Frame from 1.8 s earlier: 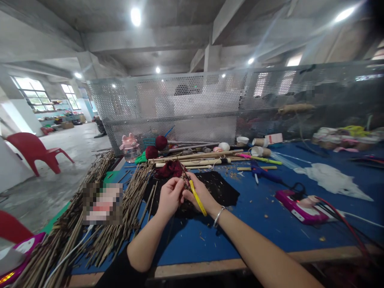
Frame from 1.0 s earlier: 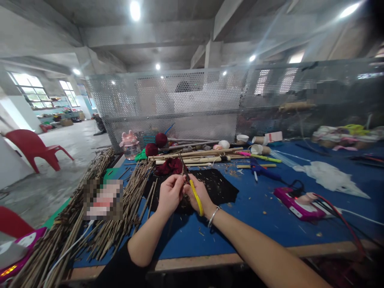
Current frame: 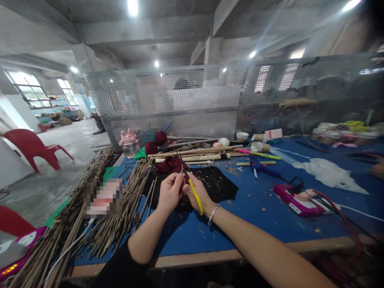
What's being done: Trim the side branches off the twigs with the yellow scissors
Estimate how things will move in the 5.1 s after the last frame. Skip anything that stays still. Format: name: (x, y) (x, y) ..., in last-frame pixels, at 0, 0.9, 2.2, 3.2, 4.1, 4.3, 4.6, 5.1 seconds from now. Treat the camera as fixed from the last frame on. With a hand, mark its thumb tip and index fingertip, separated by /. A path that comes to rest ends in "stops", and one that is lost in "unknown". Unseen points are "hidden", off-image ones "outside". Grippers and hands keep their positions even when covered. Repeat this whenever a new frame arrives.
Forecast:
thin brown twig: (182, 175) (181, 178) (181, 179) (184, 197) (181, 193) (186, 195) stops
left hand: (182, 175)/(183, 183) (183, 175)/(183, 179) (180, 175)/(183, 182) (184, 177)/(186, 181) (184, 176)/(186, 180) (188, 180)/(190, 183) stops
right hand: (182, 187)/(180, 179) (178, 189)/(182, 170) (177, 191)/(181, 173) (180, 188)/(182, 177) (181, 184)/(183, 176) (181, 187)/(184, 173) (181, 186)/(184, 173) (182, 181)/(184, 181)

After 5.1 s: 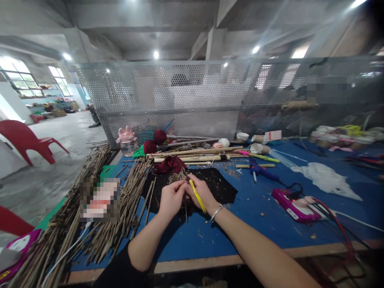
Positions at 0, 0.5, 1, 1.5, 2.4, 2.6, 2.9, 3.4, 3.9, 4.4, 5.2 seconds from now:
thin brown twig: (185, 202) (185, 201) (185, 201) (183, 201) (185, 199) (185, 199) (185, 199) (185, 200) (184, 199) (183, 200) (185, 193)
right hand: (182, 186)/(184, 184) (181, 191)/(182, 179) (181, 188)/(185, 186) (180, 192)/(182, 179) (181, 192)/(184, 179) (181, 191)/(185, 183) (181, 189)/(184, 184) (179, 194)/(182, 177) (180, 189)/(182, 183) (179, 194)/(182, 178) (183, 185)/(185, 181)

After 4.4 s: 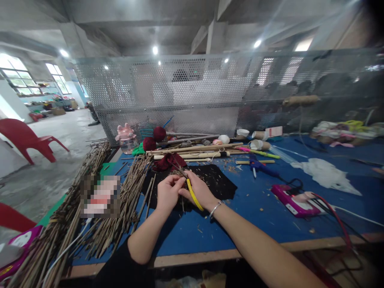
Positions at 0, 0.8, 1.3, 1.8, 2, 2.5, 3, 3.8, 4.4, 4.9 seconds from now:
thin brown twig: (182, 196) (184, 189) (185, 189) (185, 190) (184, 189) (184, 185) (186, 185) (185, 184) stops
right hand: (179, 190)/(182, 175) (183, 181)/(185, 178) (181, 188)/(184, 174) (181, 184)/(184, 179) (181, 183)/(184, 180) (179, 189)/(182, 175) (182, 185)/(185, 177) (179, 190)/(183, 172) (181, 186)/(185, 178) (179, 192)/(182, 174)

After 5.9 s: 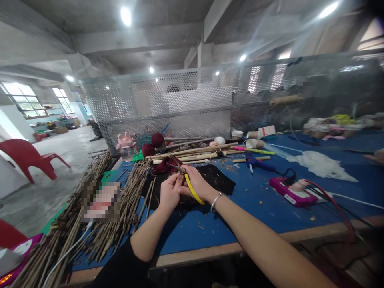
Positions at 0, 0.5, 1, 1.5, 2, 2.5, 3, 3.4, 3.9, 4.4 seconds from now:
yellow-handled scissors: (187, 178) (186, 179) (185, 178) (187, 182) (185, 185) stops
thin brown twig: (182, 176) (181, 175) (180, 176) (181, 179) (181, 183) stops
left hand: (183, 176)/(186, 175) (182, 177)/(186, 176) (180, 176)/(182, 175) (180, 180)/(182, 178) (181, 185)/(181, 181) (180, 186)/(180, 182) (181, 185)/(181, 181) (183, 185)/(184, 180) (182, 186)/(182, 180) (182, 186)/(183, 183)
right hand: (176, 192)/(180, 167) (176, 189)/(180, 173) (176, 188)/(180, 175) (178, 187)/(181, 177) (176, 192)/(182, 179) (178, 192)/(185, 182) (178, 196)/(182, 180) (177, 195)/(182, 178) (177, 194)/(181, 177) (176, 195)/(182, 182)

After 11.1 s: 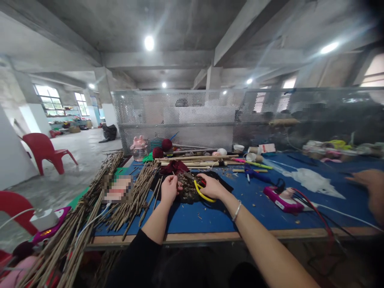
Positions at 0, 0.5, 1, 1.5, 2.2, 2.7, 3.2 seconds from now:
yellow-handled scissors: (197, 186) (189, 184) stops
thin brown twig: (174, 175) (180, 179) (184, 181) stops
left hand: (177, 176)/(177, 178) (181, 177)/(181, 177) (186, 181)/(186, 179) stops
right hand: (200, 190)/(197, 177) (183, 189)/(187, 178) (182, 189)/(188, 177) (182, 189)/(188, 183) (182, 191)/(189, 180) (182, 190)/(189, 179) (182, 190)/(190, 185)

